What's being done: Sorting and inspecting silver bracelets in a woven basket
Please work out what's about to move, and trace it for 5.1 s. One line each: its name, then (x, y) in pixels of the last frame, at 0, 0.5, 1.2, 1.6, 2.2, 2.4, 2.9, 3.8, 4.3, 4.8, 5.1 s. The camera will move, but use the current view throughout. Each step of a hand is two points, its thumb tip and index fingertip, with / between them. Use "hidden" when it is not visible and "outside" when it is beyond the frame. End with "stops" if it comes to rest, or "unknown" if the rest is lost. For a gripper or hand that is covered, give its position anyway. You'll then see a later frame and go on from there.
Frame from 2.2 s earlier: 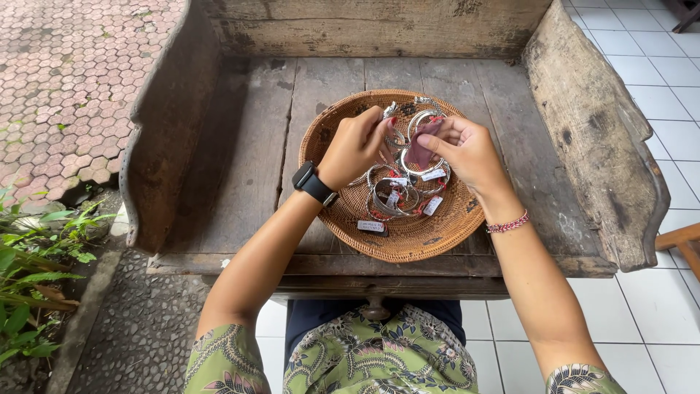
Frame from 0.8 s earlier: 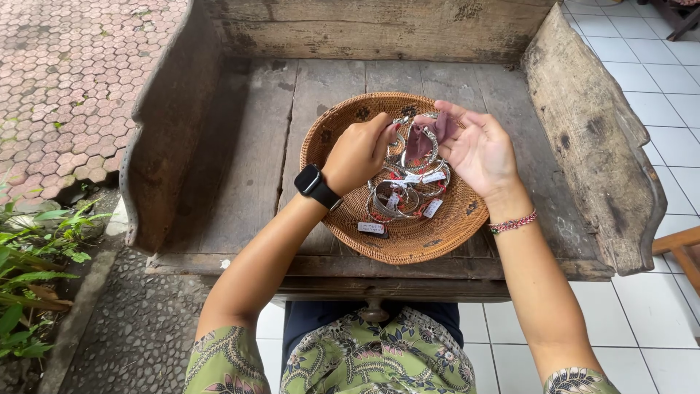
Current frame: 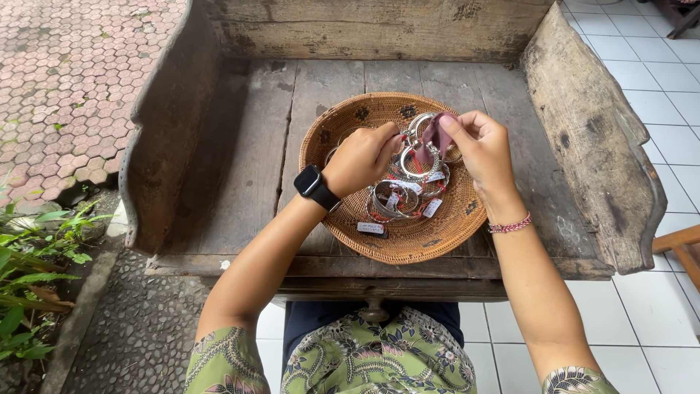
purple polishing cloth: (434, 137) (439, 138) (421, 151) (419, 152) (415, 161) (416, 161) (416, 158) (416, 156) (419, 145) stops
braided silver cuff bracelet: (417, 148) (410, 148) (406, 142) (406, 142) (406, 146) (406, 150) (405, 147) (405, 143) (407, 137) (408, 135) (412, 136)
left hand: (398, 140)/(394, 145) (394, 140)/(389, 144) (393, 135)/(389, 140) (394, 136)/(391, 147) (397, 140)/(392, 155) (399, 147)/(393, 160) (396, 142)/(395, 155) (394, 142)/(393, 155) (389, 129)/(389, 139) (395, 132)/(392, 137) (399, 138)/(397, 144)
right hand: (438, 116)/(445, 126) (457, 111)/(455, 123) (417, 145)/(422, 139) (416, 149)/(421, 145) (415, 157)/(421, 153) (415, 159)/(422, 160) (415, 153)/(421, 159) (415, 151)/(423, 156) (420, 138)/(420, 153) (421, 134)/(418, 139) (423, 134)/(422, 144)

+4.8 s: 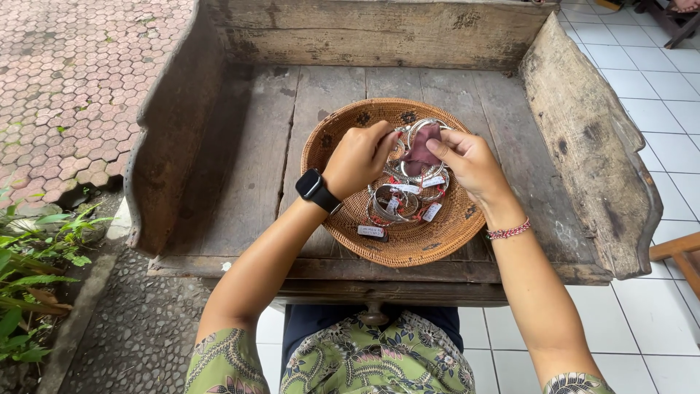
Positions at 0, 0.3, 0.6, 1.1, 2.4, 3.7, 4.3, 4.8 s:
purple polishing cloth: (423, 148) (424, 150) (421, 146) (420, 145) (437, 155) (426, 148) (424, 155) (422, 154)
right hand: (421, 139)/(419, 143) (424, 139)/(423, 149) (425, 136)/(416, 133) (422, 136)/(415, 136) (445, 142)/(429, 144) (421, 141)/(425, 142) stops

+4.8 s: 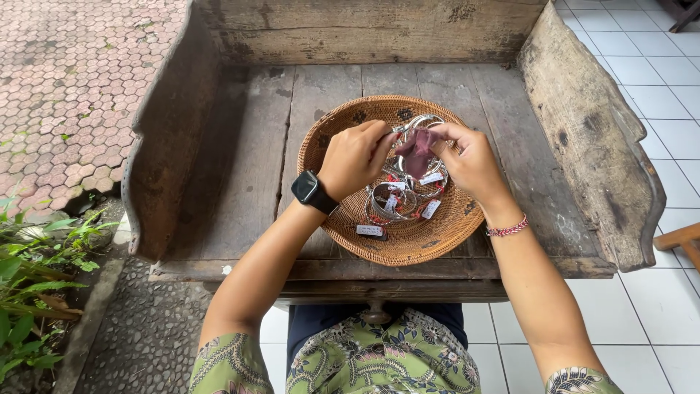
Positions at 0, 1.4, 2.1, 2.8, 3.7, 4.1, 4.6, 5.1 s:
purple polishing cloth: (418, 151) (413, 142) (418, 138) (425, 140) (428, 130) (417, 146) (429, 133) (425, 143)
left hand: (393, 139)/(388, 142) (387, 133)/(382, 137) (384, 127)/(379, 133) (382, 125)/(380, 133) (377, 121)/(379, 131) (382, 121)/(385, 132) (377, 119)/(382, 130) (404, 147)/(402, 149)
right hand: (420, 137)/(417, 141) (417, 141)/(419, 131) (416, 146)/(419, 132) (425, 131)/(421, 135) (425, 133)/(422, 129) (413, 153)/(411, 143) (426, 134)/(425, 126) (417, 148)/(415, 141)

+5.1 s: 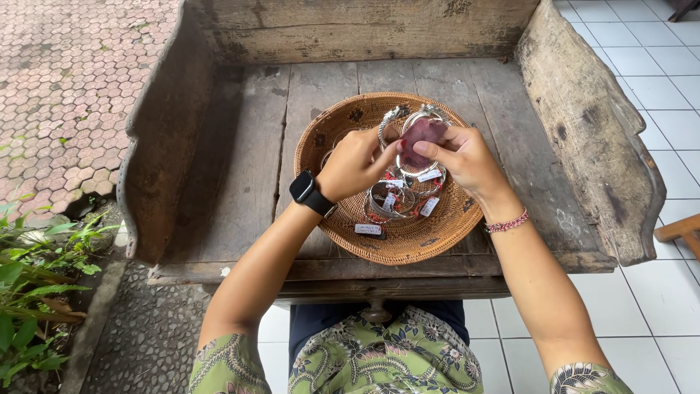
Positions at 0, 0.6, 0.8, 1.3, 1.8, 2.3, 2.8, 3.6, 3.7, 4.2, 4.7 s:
purple polishing cloth: (420, 140) (415, 138) (424, 137) (424, 135) (407, 164) (415, 145) (410, 151) (446, 112) (429, 123) (428, 131) (419, 144)
braided silver cuff bracelet: (402, 127) (397, 125) (397, 127) (398, 124) (394, 133) (413, 108) (409, 121) (418, 144) (418, 155) (415, 150) (407, 153)
left hand: (399, 145)/(398, 146) (386, 140)/(384, 156) (387, 139)/(384, 156) (382, 126)/(386, 147) (379, 119)/(372, 143) (397, 135)/(385, 147) (391, 133)/(384, 144) (394, 142)/(395, 155) (400, 150)/(397, 160) (398, 147)/(396, 156) (398, 150)/(391, 157)
right hand: (412, 145)/(411, 139) (418, 129)/(418, 137) (424, 126)/(424, 132) (424, 125)/(423, 135) (398, 163)/(398, 167) (421, 133)/(415, 141) (410, 146)/(410, 144) (464, 112)/(454, 92) (447, 121)/(431, 99) (442, 126)/(421, 110) (432, 129)/(413, 113)

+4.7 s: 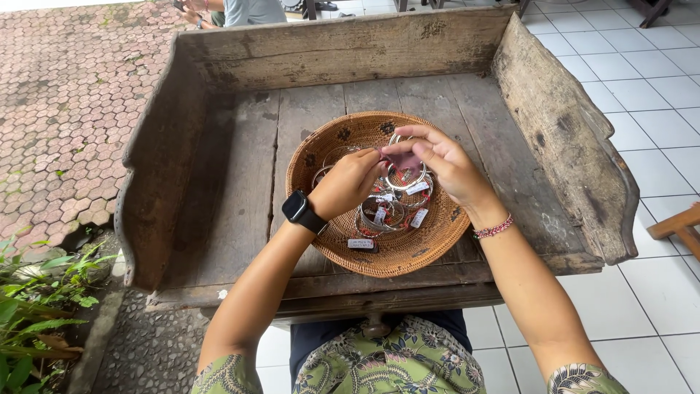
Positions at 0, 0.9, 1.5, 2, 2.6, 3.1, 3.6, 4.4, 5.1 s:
purple polishing cloth: (402, 159) (401, 165) (403, 158) (405, 155) (405, 161) (401, 179) (399, 165) stops
braided silver cuff bracelet: (393, 167) (389, 163) (389, 152) (391, 145) (389, 149) (391, 161) (387, 147) stops
left hand: (384, 165)/(378, 172) (383, 171)/(381, 170) (373, 160)/(376, 156) (367, 151)/(372, 148) (371, 153)/(378, 149) (383, 170)/(384, 171) (369, 149)/(374, 147) stops
right hand: (413, 144)/(395, 130) (394, 163)/(391, 160) (404, 152)/(401, 155) (408, 144)/(402, 149) (406, 147)/(399, 154) (395, 162)/(394, 170) (402, 151)/(398, 161) (408, 148)/(401, 161) (407, 150)/(399, 168)

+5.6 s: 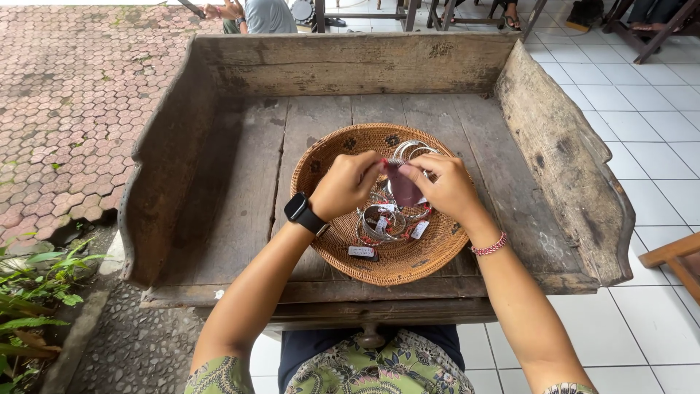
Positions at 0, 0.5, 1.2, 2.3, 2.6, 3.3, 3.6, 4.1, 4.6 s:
purple polishing cloth: (402, 183) (417, 162) (415, 174) (398, 180) (405, 169) stops
braided silver cuff bracelet: (392, 164) (388, 150) (391, 156) (397, 156) (401, 163) stops
left hand: (382, 169)/(385, 173) (362, 148)/(370, 151) (368, 153)/(375, 155) (374, 158)/(381, 158) (386, 174)/(388, 175) (391, 181)/(391, 180) (388, 180)/(392, 177) (389, 180)/(392, 178) (386, 175)/(390, 172)
right hand: (402, 165)/(403, 178) (420, 149)/(406, 155) (409, 156)/(400, 159) (398, 174)/(401, 169) (409, 169)/(412, 176) (399, 178)/(407, 176) (408, 170)/(413, 174) stops

